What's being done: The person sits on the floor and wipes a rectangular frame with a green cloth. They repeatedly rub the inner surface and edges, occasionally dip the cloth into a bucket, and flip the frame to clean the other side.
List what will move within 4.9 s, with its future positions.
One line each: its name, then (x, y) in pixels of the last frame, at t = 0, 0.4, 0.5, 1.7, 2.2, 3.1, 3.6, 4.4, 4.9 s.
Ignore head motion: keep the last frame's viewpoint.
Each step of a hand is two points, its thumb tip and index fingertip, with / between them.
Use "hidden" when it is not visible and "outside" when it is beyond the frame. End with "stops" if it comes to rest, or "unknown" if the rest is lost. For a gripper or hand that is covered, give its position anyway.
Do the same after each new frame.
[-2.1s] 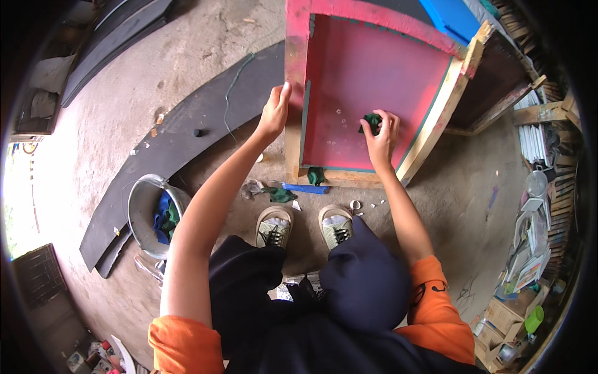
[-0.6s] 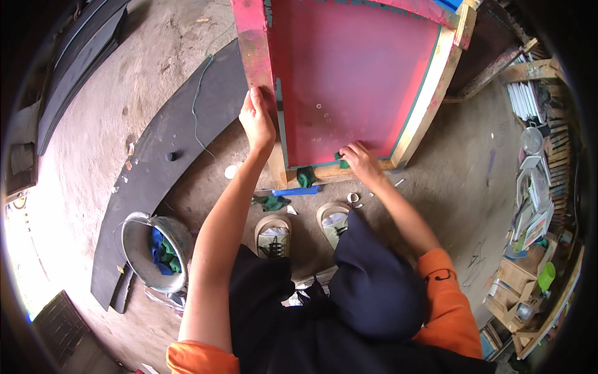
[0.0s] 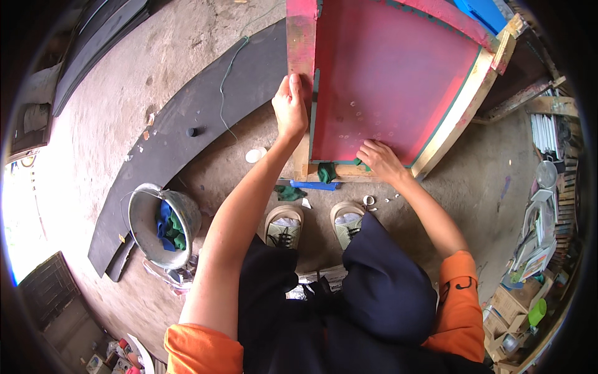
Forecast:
green cloth: (362, 164) (343, 163) (341, 162) (365, 77) (350, 116) (435, 83) (441, 89) (396, 136) (392, 135)
left hand: (294, 73)/(300, 86) (292, 71)/(299, 83) (291, 72)/(297, 83) (288, 80)/(294, 90) (316, 36)/(302, 36) (310, 51)/(301, 40) (305, 54)/(294, 44) (303, 50)/(292, 43) (302, 49)/(290, 41)
right hand: (367, 155)/(364, 153) (351, 153)/(342, 151) (350, 153)/(340, 151) (361, 107)/(361, 84) (349, 126)/(358, 103) (425, 78)/(439, 75) (410, 90)/(444, 84) (374, 135)/(409, 131) (386, 119)/(421, 117)

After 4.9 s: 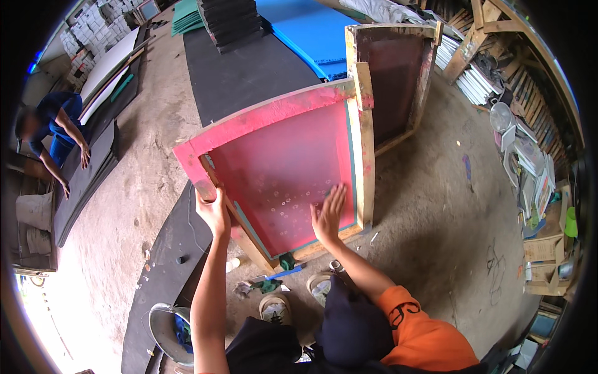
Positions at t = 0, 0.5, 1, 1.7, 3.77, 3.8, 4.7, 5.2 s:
green cloth: (320, 208) (309, 176) (295, 139) (289, 189) (259, 282) stops
small dark green cloth: (287, 261) (287, 261) (287, 261) (287, 261) (271, 263) (272, 264) (249, 248) (246, 271)
small white plastic bottle: (232, 265) (232, 265) (232, 265) (232, 265) (232, 265) (232, 265) (206, 259) (228, 285)
left hand: (217, 187)/(209, 183) (215, 187)/(209, 183) (216, 184)/(210, 182) (235, 220)/(215, 204) (208, 278)/(199, 267) (214, 275)/(203, 264) (216, 255)/(198, 245) (244, 288)/(224, 267)
right hand: (306, 199)/(333, 181) (292, 180)/(318, 158) (281, 161)/(302, 136) (299, 178)/(291, 175) (274, 248)/(265, 250) (273, 251)/(266, 252) (252, 234)/(250, 231) (242, 253)/(235, 252)

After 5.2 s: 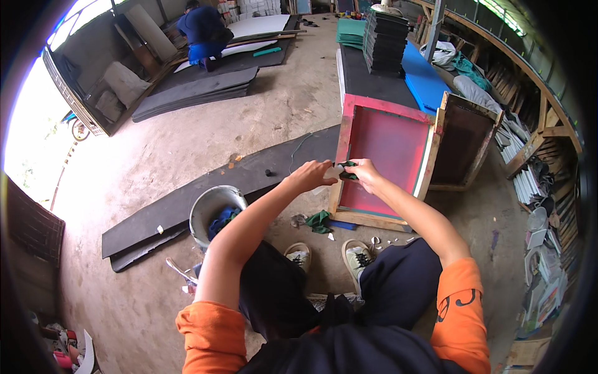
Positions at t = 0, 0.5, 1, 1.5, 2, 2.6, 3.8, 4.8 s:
small dark green cloth: (349, 171) (361, 174) (357, 174) (384, 185) (379, 183) hidden (413, 144) (411, 158)
small white plastic bottle: (333, 172) (320, 175) (310, 178) (309, 198) hidden hidden (322, 189) (322, 189)
left hand: (336, 184)/(329, 169) (344, 176)/(340, 170) (315, 185)/(309, 175) (315, 199)/(311, 188) (336, 151)/(335, 158) (334, 152)/(335, 159) (343, 143)/(340, 137) (342, 143)/(338, 135)
right hand: (345, 168)/(340, 166) (355, 167)/(348, 163) (358, 176)/(353, 173) (390, 191)/(388, 187) (367, 200)/(383, 185) (377, 193)/(398, 188) (386, 156)/(411, 155) (385, 170)/(406, 166)

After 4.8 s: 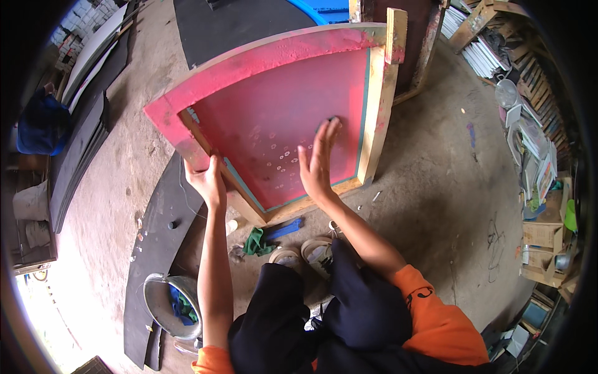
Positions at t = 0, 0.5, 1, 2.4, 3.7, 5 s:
pink mesh screen in wooden frame: (285, 126) (278, 123) (281, 121) (273, 125) stops
small dark green cloth: (333, 122) hidden hidden (314, 73) (287, 123) hidden
left hand: (213, 154)/(202, 146) (209, 151)/(199, 144) (210, 145)/(200, 140) (209, 150)/(194, 144) (210, 140)/(201, 140) (213, 149)/(201, 148)
right hand: (299, 147)/(330, 123) (289, 138)/(326, 117) (296, 153)/(323, 131) (298, 127)/(295, 92) (287, 154)/(286, 119) (279, 128)/(305, 93)

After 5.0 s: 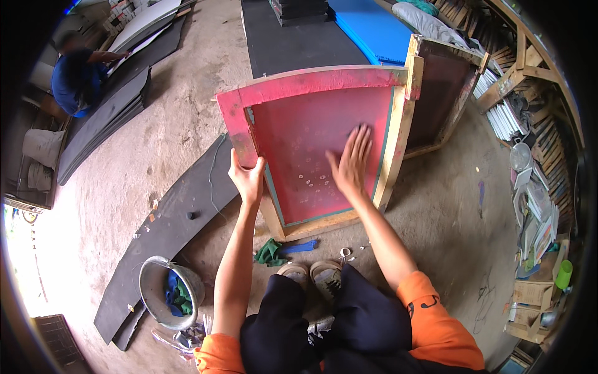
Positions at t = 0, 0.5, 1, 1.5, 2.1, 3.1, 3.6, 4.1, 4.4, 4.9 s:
pink mesh screen in wooden frame: (320, 151) (319, 152) (317, 150) (320, 147) (321, 153) (317, 145) (314, 141) (313, 138) (311, 140) (305, 145)
small dark green cloth: hidden (353, 160) (334, 174) (344, 178) (356, 183) (357, 177) (353, 186) (349, 191) (355, 124) (337, 130)
left hand: (260, 155)/(249, 152) (258, 158)/(247, 153) (254, 158)/(243, 152) (255, 150)/(244, 141) (259, 159)/(244, 145) (247, 161)/(234, 148) (248, 158)/(236, 146) (242, 159)/(232, 148) stops
right hand: (321, 154)/(350, 128) (317, 183)/(344, 158) (313, 196)/(328, 167) (318, 174)/(332, 149) (324, 183)/(355, 172) (327, 165)/(359, 164) (322, 176)/(354, 173) (323, 178)/(352, 179) (312, 125)/(352, 123) (300, 135)/(338, 134)

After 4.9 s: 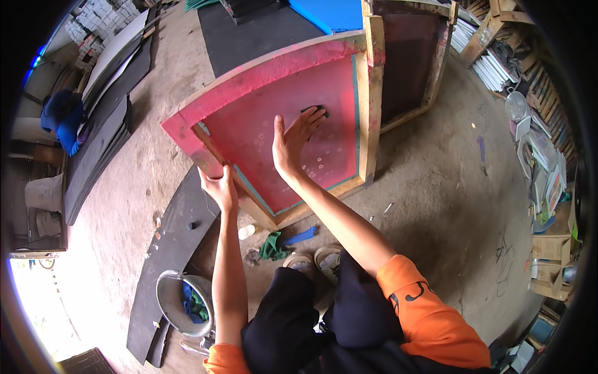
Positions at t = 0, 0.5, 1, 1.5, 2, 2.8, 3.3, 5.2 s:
pink mesh screen in wooden frame: (285, 133) (293, 133) (297, 139) (298, 136) (297, 135) stops
small dark green cloth: (315, 111) (315, 90) (326, 98) (311, 150) (319, 111) (296, 109) (327, 146) (347, 130)
left hand: (225, 163)/(211, 154) (233, 161)/(217, 151) (234, 159)/(218, 150) (234, 152)/(222, 146) (233, 153)/(220, 145) (233, 153)/(220, 145) (233, 156)/(219, 146) (209, 158)/(216, 151)
right hand: (278, 124)/(317, 114) (278, 131)/(304, 102) (313, 125)/(313, 104) (316, 144)/(309, 147) (320, 131)/(314, 111) (302, 143)/(296, 112) (307, 169)/(323, 139) (304, 129)/(343, 120)

